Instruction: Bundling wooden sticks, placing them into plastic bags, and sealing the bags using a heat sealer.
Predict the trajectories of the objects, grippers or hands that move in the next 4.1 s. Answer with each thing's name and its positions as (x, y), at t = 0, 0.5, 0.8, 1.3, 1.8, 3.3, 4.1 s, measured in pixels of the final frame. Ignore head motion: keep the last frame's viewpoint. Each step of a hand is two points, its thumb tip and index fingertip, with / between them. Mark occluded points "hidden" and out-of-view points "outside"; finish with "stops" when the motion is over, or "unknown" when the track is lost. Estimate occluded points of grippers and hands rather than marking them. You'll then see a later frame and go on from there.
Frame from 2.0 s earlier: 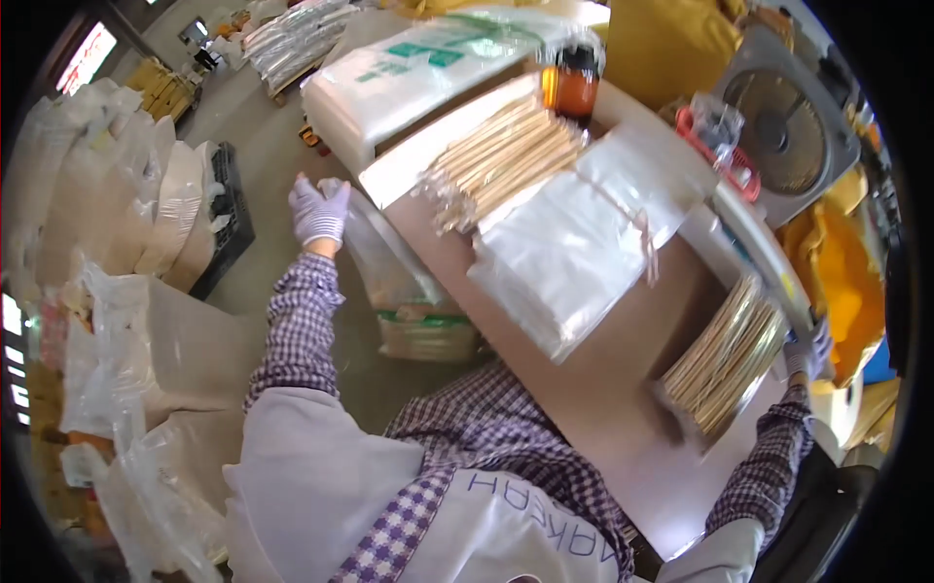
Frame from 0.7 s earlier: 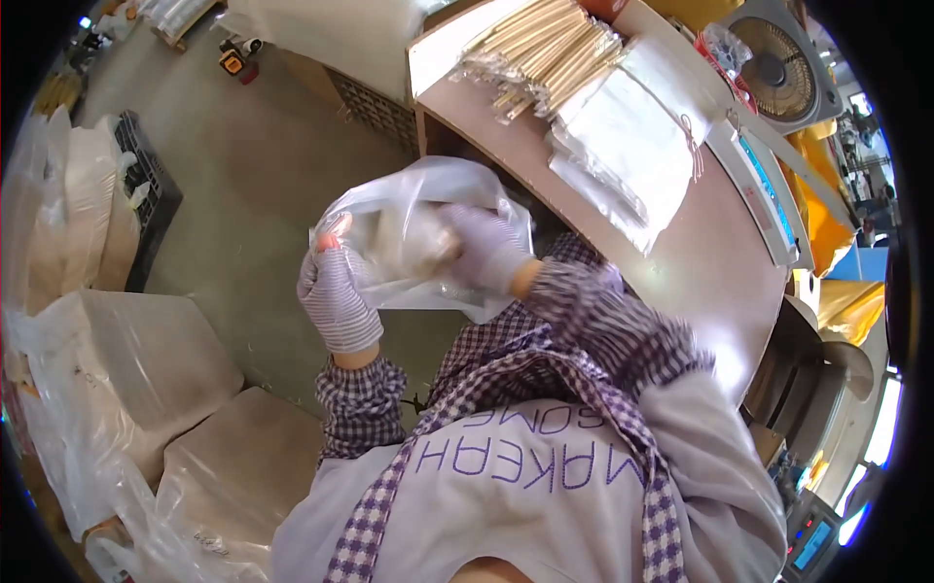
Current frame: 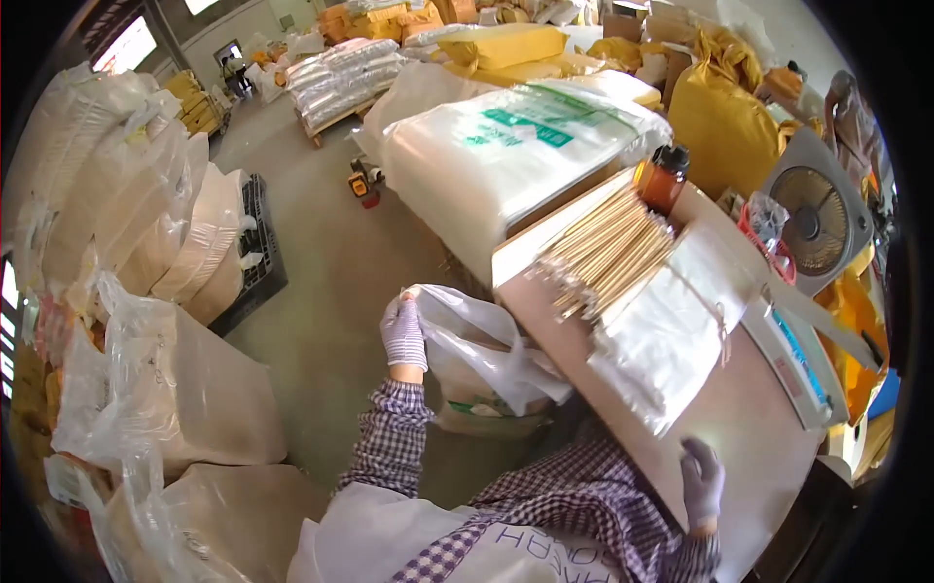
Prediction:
large clear plastic sack with green print: (485, 364) (498, 341) stops
thick bundle of wrapped wooden sticks: hidden hidden (760, 527) (809, 487) (761, 465) (669, 498) (662, 496)
left hand: (406, 297)/(404, 288) (739, 489)/(746, 474) (763, 514)/(768, 487) (818, 496)/(817, 472) (715, 493)/(750, 470) (664, 355)/(660, 352) (692, 364)/(692, 367)
right hand: (684, 458)/(685, 443) (788, 474)/(812, 466) (789, 531)/(794, 540) (827, 490)/(824, 471) (744, 500)/(803, 451) (700, 440)/(693, 431) (698, 428)/(690, 425)

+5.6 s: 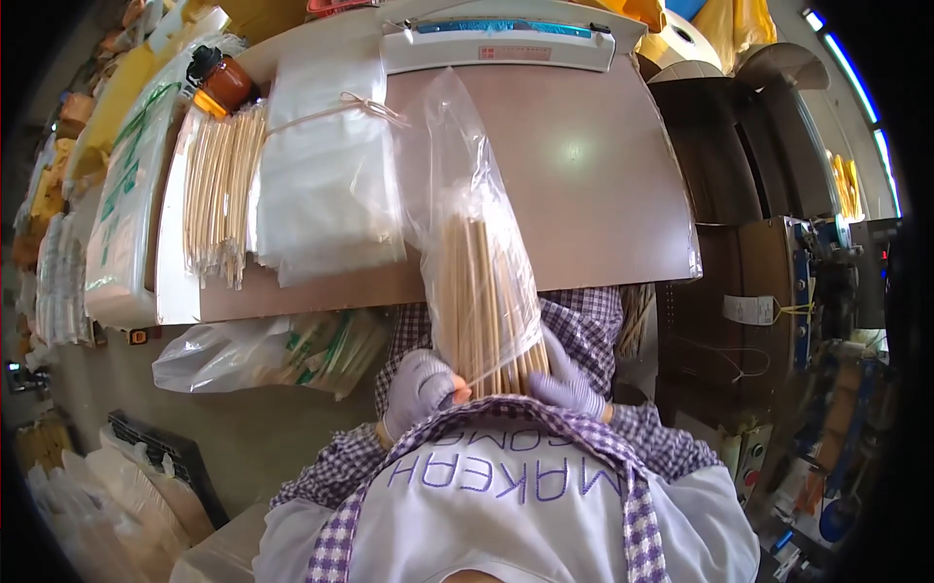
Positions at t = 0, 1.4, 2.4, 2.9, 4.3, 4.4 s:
thick bundle of wrapped wooden sticks: (482, 303) (493, 165) (483, 165) (476, 156) stops
clear plastic bag: (474, 240) (488, 138) (477, 142) (473, 134) stops
left hand: (464, 387)/(457, 386) (490, 192)/(487, 190) (503, 163)/(493, 161) (551, 202)/(531, 194) (566, 276)/(564, 233) (551, 244)/(551, 200)
right hand: (528, 382)/(534, 320) (567, 239)/(566, 229) (518, 233)/(527, 224) (666, 129)/(682, 120) (616, 227)/(609, 229) (607, 225)/(600, 228)

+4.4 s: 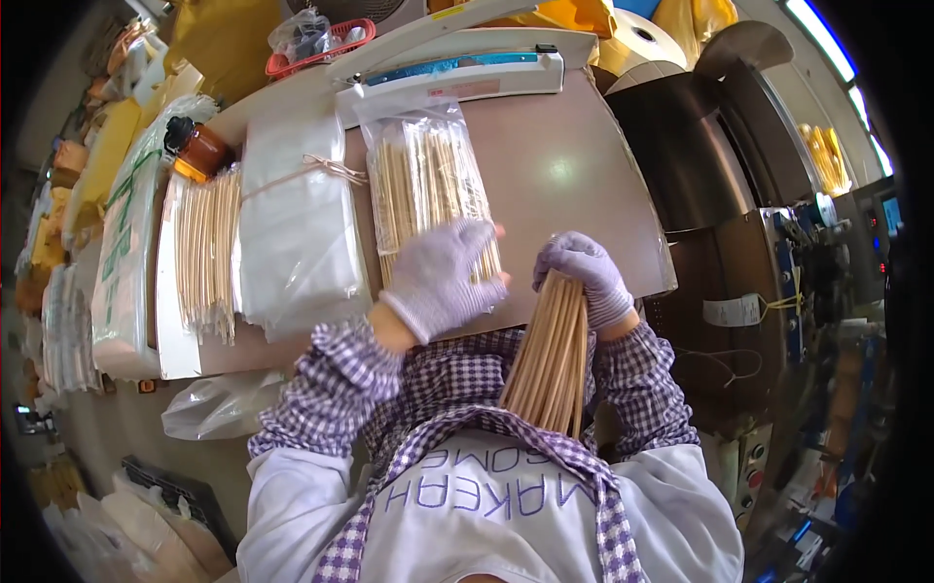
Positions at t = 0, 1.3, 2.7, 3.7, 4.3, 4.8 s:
thick bundle of wrapped wooden sticks: (426, 201) (462, 202) (463, 301) (411, 274) (387, 287) (424, 210)
clear plastic bag: (423, 182) (458, 195) (470, 309) (408, 237) (384, 251) (415, 139)
thin bundle of wrapped wooden sticks: (552, 350) (504, 334) (489, 351) hidden hidden hidden
left hand: (505, 282)/(502, 238) (502, 259)/(498, 250) (454, 402)/(435, 409) (368, 130)/(365, 131) (260, 229)/(262, 218) (269, 59)/(262, 73)
right hand: (557, 258)/(552, 261) (517, 365)/(531, 313) (535, 378)/(537, 374) (489, 70)/(481, 78) (454, 140)/(466, 144) outside

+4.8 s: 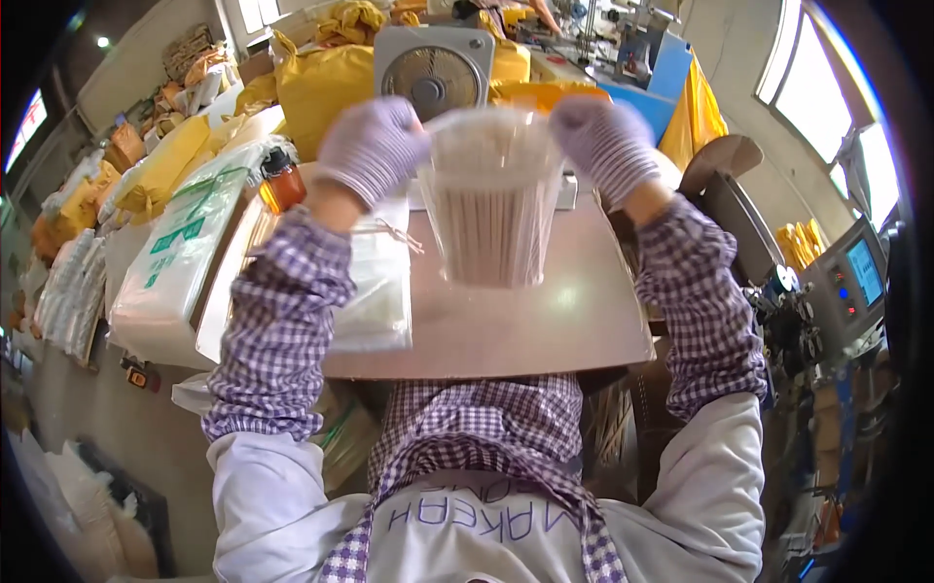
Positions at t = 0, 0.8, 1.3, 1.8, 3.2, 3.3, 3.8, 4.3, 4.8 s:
large clear plastic sack with green print: (336, 430) (336, 430) (336, 430) (336, 430) (336, 430) (336, 430) (282, 402) (259, 439) (243, 445)
thick bundle of wrapped wooden sticks: (493, 233) (518, 253) (497, 285) (503, 254) (510, 240) (513, 243) (520, 261) (298, 322) (265, 433)
clear plastic bag: (493, 200) (510, 230) (492, 254) (499, 227) (509, 236) (512, 239) (517, 257) (301, 309) (265, 431)
left hand: (421, 135)/(411, 141) (403, 170)/(388, 177) (400, 187)/(383, 186) (488, 258)/(475, 229) (484, 215)/(467, 217) (455, 222)/(431, 205) (167, 393)/(172, 412) (216, 428)/(222, 439) (220, 474)/(237, 490)
right hand: (561, 120)/(562, 129) (576, 166)/(580, 166) (573, 179)/(585, 180) (564, 136)/(572, 143) (553, 188)/(558, 151) (557, 192)/(564, 157) (519, 240)/(522, 239) (356, 307)/(353, 303) (285, 416)/(273, 391)

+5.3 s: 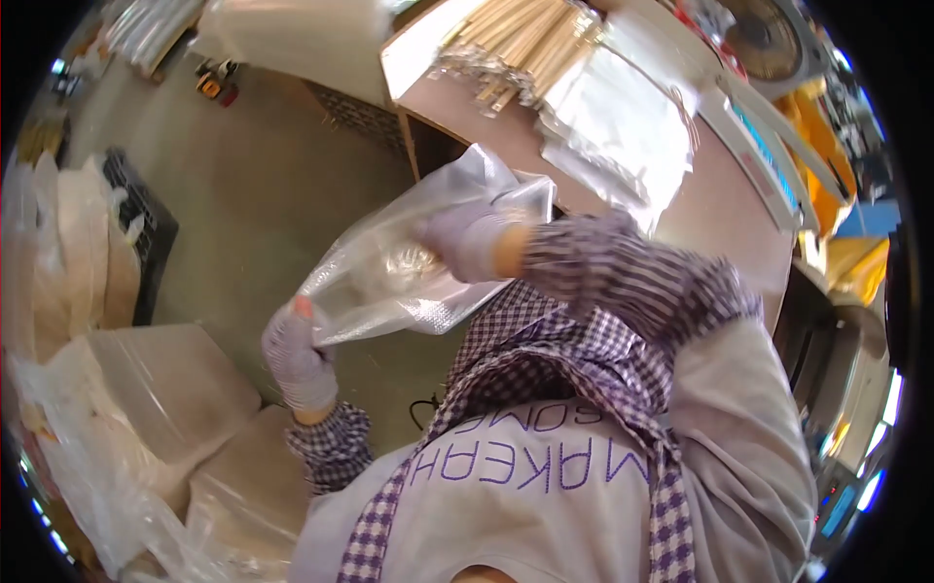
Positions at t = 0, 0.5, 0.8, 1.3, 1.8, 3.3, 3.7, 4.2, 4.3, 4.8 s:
large clear plastic sack with green print: (416, 255) (392, 208) (420, 172) stops
thick bundle of wrapped wooden sticks: hidden hidden hidden (746, 321) (774, 307) (666, 320) (650, 311) (635, 299) (640, 302) (652, 310)
clear plastic bag: hidden hidden hidden hidden hidden hidden (592, 133) (643, 137) (646, 144) (623, 146)
left hand: (305, 300)/(322, 329) (227, 186)/(237, 189) (691, 274)/(686, 274) (763, 326)/(763, 301) (805, 313)/(793, 276) (645, 152)/(632, 121) (628, 172)/(633, 159) (698, 222)/(696, 212) (695, 222)/(691, 209) (679, 148)/(675, 152)
right hand: (450, 248)/(437, 242) (566, 197)/(555, 170) (740, 342)/(756, 328) (773, 328)/(782, 341) (811, 313)/(797, 294) (727, 257)/(712, 249) (706, 245)/(694, 237) (703, 212)/(676, 214) (702, 227)/(684, 216) (717, 248)/(704, 238)

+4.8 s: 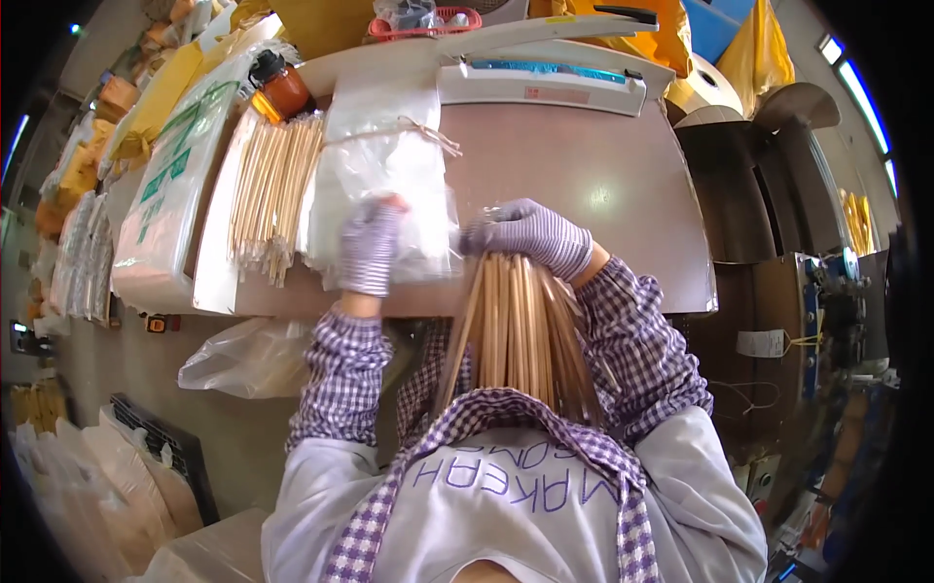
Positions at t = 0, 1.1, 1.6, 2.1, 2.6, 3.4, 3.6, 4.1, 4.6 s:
thick bundle of wrapped wooden sticks: (514, 324) (535, 255) (541, 199) (522, 190) (522, 190) (522, 190) (522, 190) (524, 190) (532, 243)
clear plastic bag: (406, 204) (527, 223) (539, 179) (520, 174) (520, 174) (520, 174) (520, 174) (525, 175) (538, 263)
thin bundle of wrapped wooden sticks: hidden hidden hidden hidden (691, 234) (702, 211) (656, 321) (578, 339) (558, 325)
left hand: (388, 199)/(393, 202) (552, 296)/(547, 299) (565, 263)/(558, 266) (641, 201)/(630, 194) (669, 211)/(658, 190) (694, 265)/(693, 231) (657, 312)/(657, 317) (532, 246)/(528, 234) (565, 386)/(572, 374)
right hand: (481, 249)/(469, 249) (571, 301)/(561, 271) (589, 277)/(584, 267) (698, 185)/(715, 171) (717, 224)/(728, 230) (708, 225)/(738, 165) (690, 244)/(688, 202) (577, 246)/(566, 240) (579, 370)/(591, 355)

